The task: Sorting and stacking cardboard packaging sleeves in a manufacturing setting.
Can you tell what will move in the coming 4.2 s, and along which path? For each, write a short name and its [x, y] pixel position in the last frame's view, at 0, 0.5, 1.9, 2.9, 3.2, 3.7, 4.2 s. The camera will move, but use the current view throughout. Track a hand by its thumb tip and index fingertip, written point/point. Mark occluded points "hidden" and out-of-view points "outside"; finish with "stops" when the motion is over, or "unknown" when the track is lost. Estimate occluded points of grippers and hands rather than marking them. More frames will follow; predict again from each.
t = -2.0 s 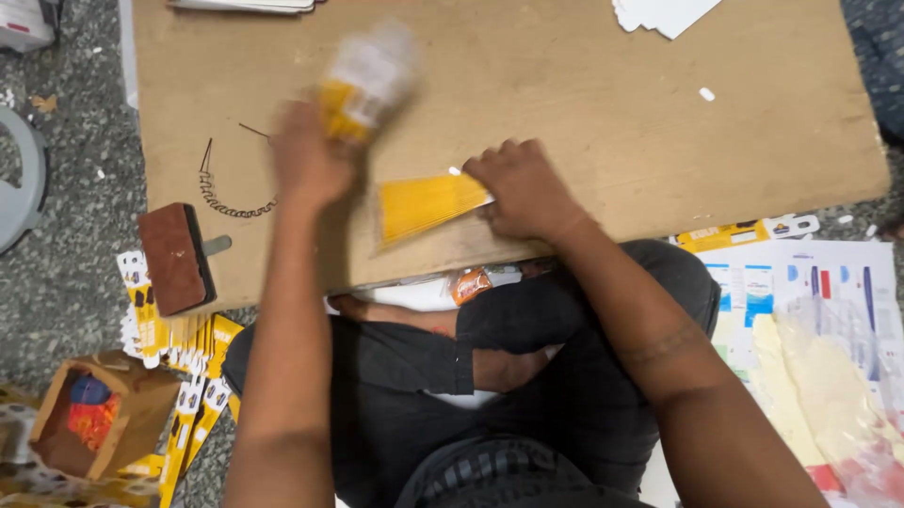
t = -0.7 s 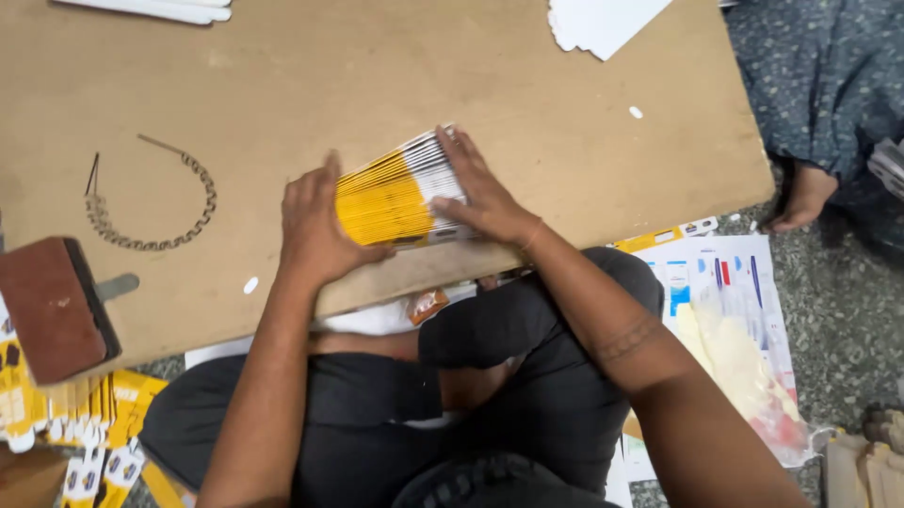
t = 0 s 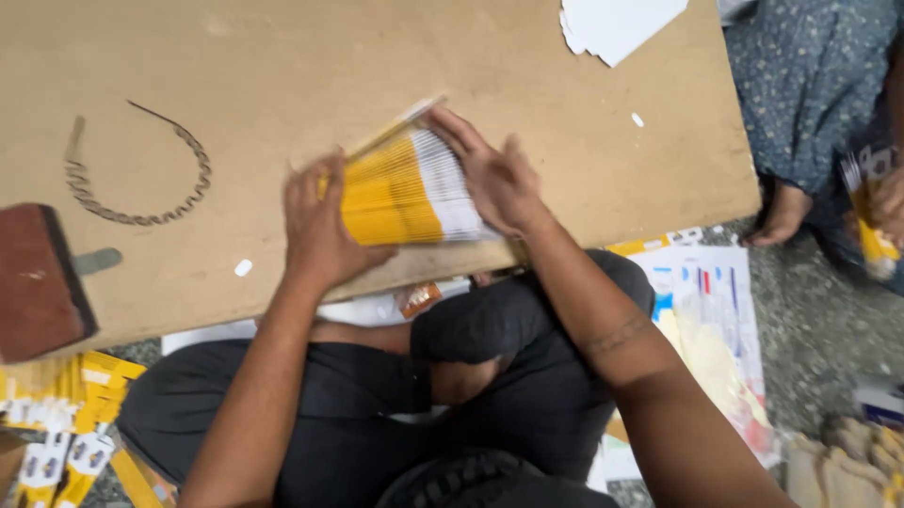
large stack of yellow and white cardboard sleeves: [410, 188] [418, 173] [401, 184] [396, 193] [390, 204] [368, 182] [408, 157]
left hand: [396, 248]/[339, 148] [392, 229]/[354, 143] [382, 243]/[338, 156] [383, 235]/[351, 175] [381, 241]/[360, 185] [346, 250]/[277, 221] [167, 351]/[160, 342]
right hand: [513, 138]/[430, 113] [539, 132]/[481, 72] [454, 127]/[429, 104] [403, 223]/[411, 116] [408, 245]/[407, 182] [384, 252]/[397, 185] [421, 208]/[461, 157]

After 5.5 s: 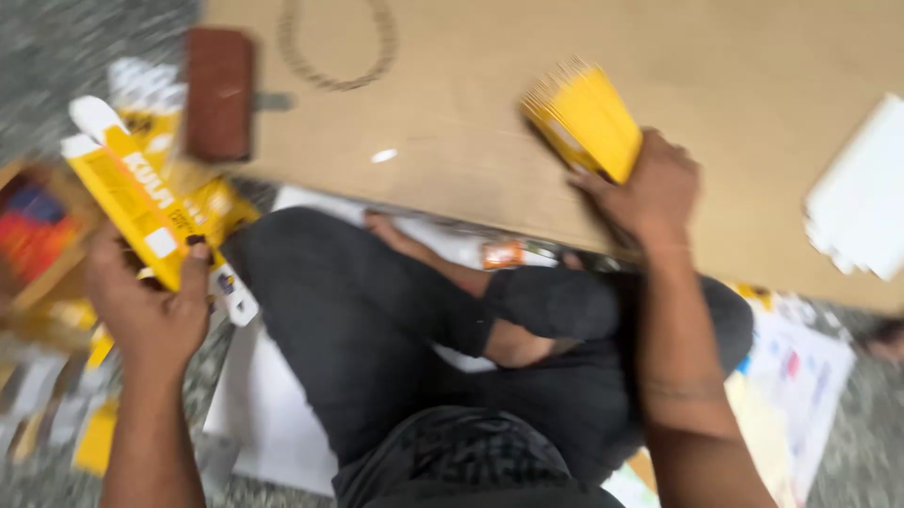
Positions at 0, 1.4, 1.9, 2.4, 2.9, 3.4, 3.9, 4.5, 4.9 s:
large stack of yellow and white cardboard sleeves: [596, 134] [586, 148] [586, 176] [591, 175] [581, 171] [569, 170] stops
left hand: [193, 245]/[140, 226] [557, 239]/[525, 170] [223, 197]/[224, 173] [144, 192]/[126, 181] [453, 216]/[457, 180] [584, 196]/[558, 117] [579, 192]/[557, 112] [562, 193]/[551, 112] [559, 195]/[552, 115]
right hand: [571, 180]/[636, 151] [560, 194]/[627, 166] [571, 213]/[635, 187] [571, 214]/[635, 187] [562, 203]/[621, 189] [577, 213]/[594, 154] [589, 200]/[591, 171] [576, 206]/[594, 183] [577, 208]/[593, 184]

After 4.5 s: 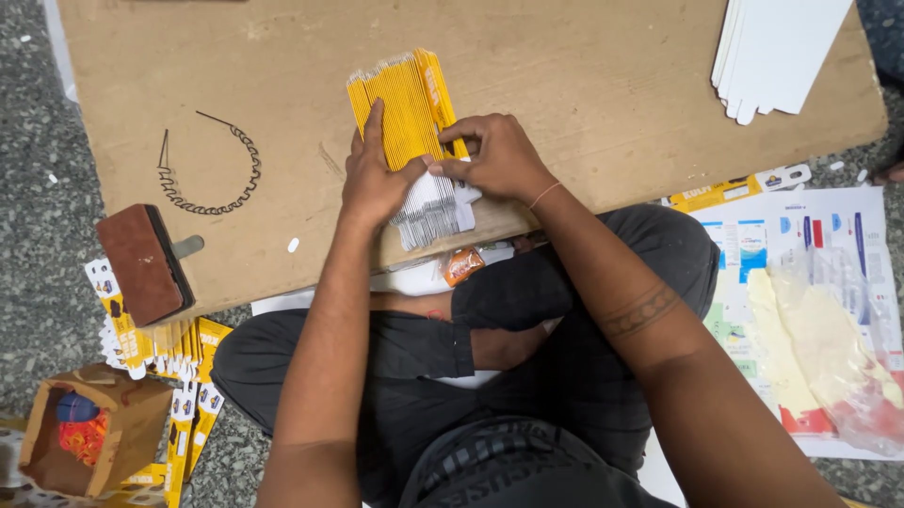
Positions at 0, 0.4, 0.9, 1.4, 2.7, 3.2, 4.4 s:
left hand: [428, 163]/[373, 98] [427, 167]/[375, 101] [421, 166]/[374, 100] [422, 167]/[375, 103] [409, 171]/[372, 103] stops
right hand: [434, 172]/[448, 138] [437, 173]/[446, 140] [428, 181]/[443, 150] [431, 179]/[442, 153] [424, 184]/[435, 154] [419, 183]/[432, 153] [428, 179]/[420, 160]

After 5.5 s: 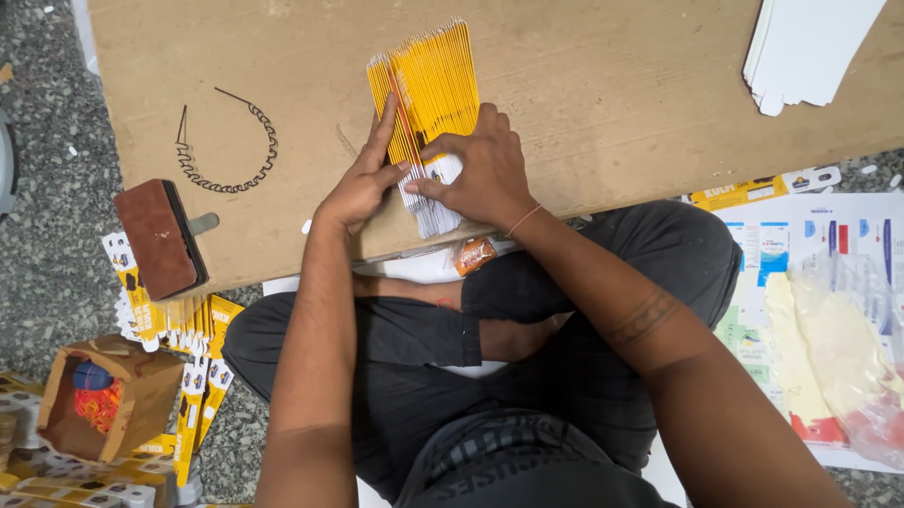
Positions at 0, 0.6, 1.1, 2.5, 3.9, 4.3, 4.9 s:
large stack of yellow and white cardboard sleeves: [429, 121] [428, 122] [426, 116] [450, 92] [449, 93] [453, 81] [448, 63]
left hand: [409, 173]/[391, 94] [406, 175]/[387, 97] [401, 174]/[383, 92] [139, 345]/[125, 338] [213, 316]/[183, 333] [175, 328]/[154, 339] [233, 333]/[218, 336]
right hand: [412, 192]/[427, 158] [430, 182]/[431, 141] [406, 192]/[420, 159] [466, 145]/[478, 89] [461, 146]/[475, 92] [468, 135]/[482, 83] [456, 122]/[474, 54]

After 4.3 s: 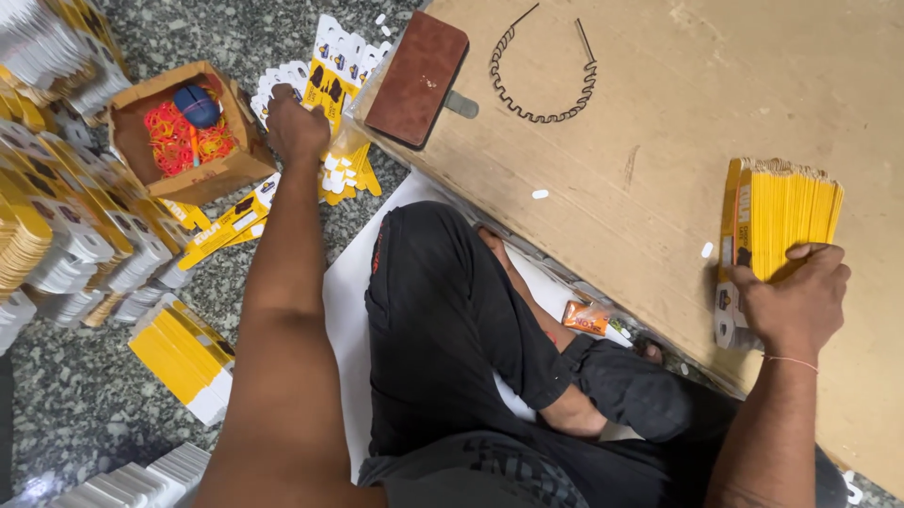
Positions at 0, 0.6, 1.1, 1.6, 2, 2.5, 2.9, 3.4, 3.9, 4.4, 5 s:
large stack of yellow and white cardboard sleeves: [780, 240] [811, 235] [805, 251] [806, 236] [815, 240] [821, 238] [832, 254] [828, 250] [828, 246] [808, 243] [790, 236]
thin bunch of yellow cardboard sleeves: [328, 92] [324, 76] [315, 93] [314, 98] [312, 88] [302, 87] [423, 83] [657, 231] [736, 271] stops
left hand: [319, 108]/[289, 94] [329, 156]/[313, 142] [325, 131]/[302, 115] [328, 122]/[304, 119] [326, 113]/[308, 117] [323, 115]/[295, 107] [431, 52]/[427, 43] [665, 219]/[685, 199] [737, 261]/[758, 235] [736, 287]/[757, 244] [356, 82]/[359, 59]
right hand: [733, 273]/[799, 265] [757, 266]/[835, 253] [759, 285]/[822, 279] [759, 274]/[825, 267] [765, 278]/[832, 270] [776, 274]/[843, 268] [776, 275]/[844, 278] [775, 281]/[836, 268] [772, 272]/[832, 263] [757, 258]/[813, 263] [742, 273]/[813, 269]

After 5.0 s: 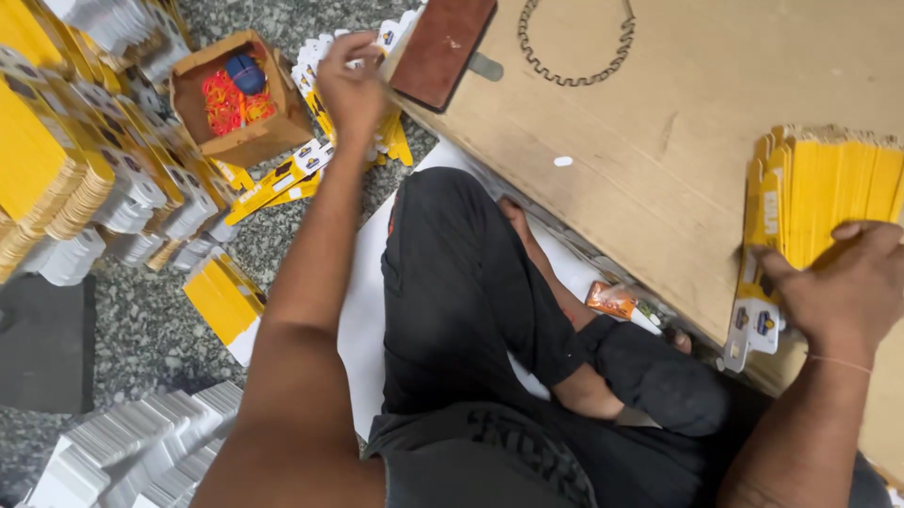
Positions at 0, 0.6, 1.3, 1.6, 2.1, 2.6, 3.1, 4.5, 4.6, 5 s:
large stack of yellow and white cardboard sleeves: [822, 223] [816, 217] [812, 224] [814, 216] [807, 234] [802, 228] [815, 240] [812, 235] [818, 246] [782, 254]
single yellow printed cardboard sleeve: hidden hidden hidden [338, 65] [255, 35] [694, 202] [735, 251] hidden hidden hidden
left hand: [371, 59]/[373, 36] [355, 71]/[318, 75] [358, 58]/[332, 64] [347, 54]/[322, 59] outside/[204, 9] [681, 203]/[694, 193] [688, 271]/[742, 236] [733, 270]/[784, 218] [729, 268]/[795, 196] [720, 281]/[803, 199]
right hand: [766, 262]/[847, 259] [764, 264]/[841, 261] [761, 265]/[838, 259] [759, 256]/[838, 250] [755, 260]/[839, 248] [745, 254]/[847, 235] [754, 272]/[833, 254] [751, 289]/[835, 263] [770, 302]/[843, 270] [768, 315]/[821, 248]

